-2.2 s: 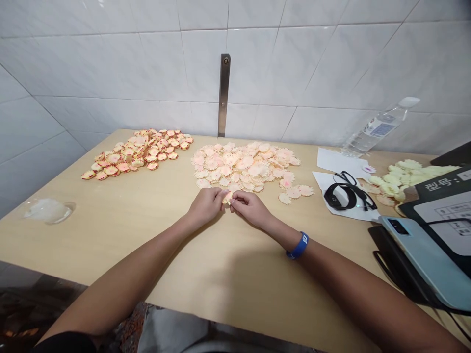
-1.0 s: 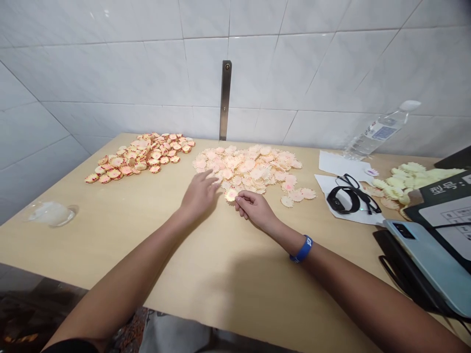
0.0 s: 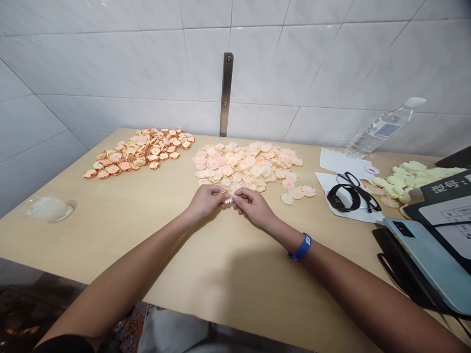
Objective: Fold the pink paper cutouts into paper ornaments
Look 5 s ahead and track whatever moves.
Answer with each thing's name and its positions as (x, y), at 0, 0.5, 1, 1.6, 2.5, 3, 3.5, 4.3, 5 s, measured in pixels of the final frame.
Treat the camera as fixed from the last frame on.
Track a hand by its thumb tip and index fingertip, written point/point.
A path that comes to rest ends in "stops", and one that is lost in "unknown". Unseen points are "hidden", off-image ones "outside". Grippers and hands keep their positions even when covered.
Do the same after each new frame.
left hand: (234, 195)/(227, 201) (233, 192)/(229, 201) (228, 184)/(224, 205) (232, 183)/(233, 201) (240, 206)/(243, 190) (228, 188)/(231, 194) (229, 186)/(229, 187) (229, 194)/(228, 206) (232, 188)/(228, 207)
right hand: (231, 197)/(234, 203) (233, 194)/(234, 202) (229, 200)/(232, 204) (232, 198)/(234, 204) (240, 203)/(236, 205) (232, 197)/(239, 209) stops

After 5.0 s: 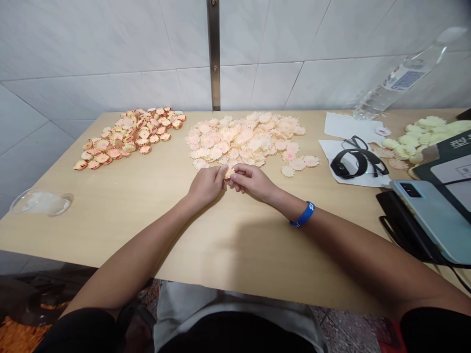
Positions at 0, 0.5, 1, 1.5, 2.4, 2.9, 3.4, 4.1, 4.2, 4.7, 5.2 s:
left hand: (228, 166)/(225, 186) (227, 165)/(221, 183) (228, 168)/(225, 184) (229, 168)/(229, 177) (230, 170)/(223, 175) (229, 169)/(224, 179) (225, 165)/(222, 186) (227, 165)/(224, 185) (227, 165)/(224, 185) (234, 171)/(229, 187) (231, 173)/(233, 173)

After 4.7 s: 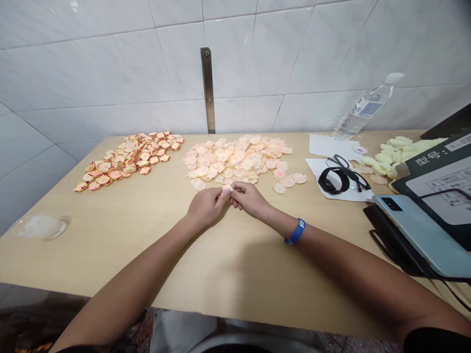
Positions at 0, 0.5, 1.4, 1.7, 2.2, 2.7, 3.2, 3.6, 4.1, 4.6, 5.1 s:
left hand: (229, 189)/(225, 204) (226, 192)/(228, 192) (213, 180)/(217, 178) (226, 190)/(217, 199) (226, 193)/(221, 198) (221, 186)/(223, 194) (219, 186)/(217, 194) (219, 186)/(217, 197) (226, 190)/(227, 190) (206, 176)/(207, 180) (228, 189)/(219, 196)

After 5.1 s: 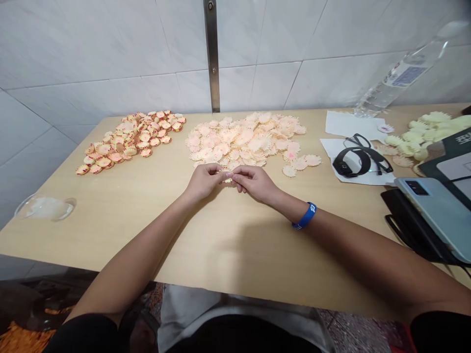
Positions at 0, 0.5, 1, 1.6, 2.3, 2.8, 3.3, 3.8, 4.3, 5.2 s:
left hand: (233, 172)/(224, 179) (232, 173)/(227, 178) (227, 167)/(227, 180) (227, 170)/(224, 165) (203, 155)/(205, 158) (232, 172)/(221, 181) (231, 171)/(224, 176) (228, 169)/(223, 175) (233, 166)/(232, 178) (231, 171)/(228, 177)
right hand: (230, 175)/(231, 180) (230, 173)/(232, 178) (227, 176)/(232, 178) (231, 175)/(234, 179) (230, 175)/(237, 180) (230, 175)/(233, 183) (231, 173)/(232, 178) (231, 173)/(232, 176) (232, 173)/(233, 174) (233, 175)/(236, 169)

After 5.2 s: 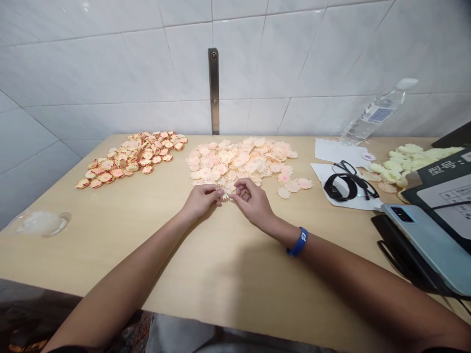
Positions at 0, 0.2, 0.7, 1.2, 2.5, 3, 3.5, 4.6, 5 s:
red-edged paper cutout stack: hidden hidden hidden hidden hidden hidden (123, 165) (232, 194) (238, 208)
left hand: (229, 191)/(225, 197) (229, 192)/(222, 198) (231, 196)/(221, 200) (231, 193)/(227, 195) (220, 191)/(220, 176) (147, 173)/(150, 174) (136, 167)/(138, 170) (241, 200)/(241, 183) (248, 214)/(250, 191)
right hand: (230, 194)/(234, 189) (230, 195)/(230, 195) (227, 196)/(223, 199) (231, 192)/(228, 194) (238, 186)/(233, 173) (239, 187)/(228, 180) (239, 190)/(229, 186) (238, 192)/(229, 195) (233, 200)/(231, 211)

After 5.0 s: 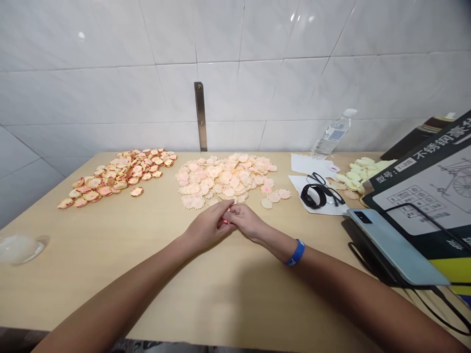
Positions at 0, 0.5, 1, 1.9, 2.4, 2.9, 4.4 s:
red-edged paper cutout stack: (226, 220) (224, 211) (227, 218) (225, 211) (223, 214) (226, 213) (228, 208)
left hand: (235, 225)/(236, 202) (223, 212)/(229, 206) (235, 226)/(236, 203) (235, 224)/(233, 198) (236, 224)/(232, 205) (229, 220)/(233, 205) (223, 214)/(229, 204)
right hand: (220, 212)/(220, 223) (231, 208)/(220, 217) (222, 210)/(221, 221) (230, 205)/(223, 218) (224, 211)/(224, 224) (229, 210)/(219, 216) (230, 204)/(222, 209)

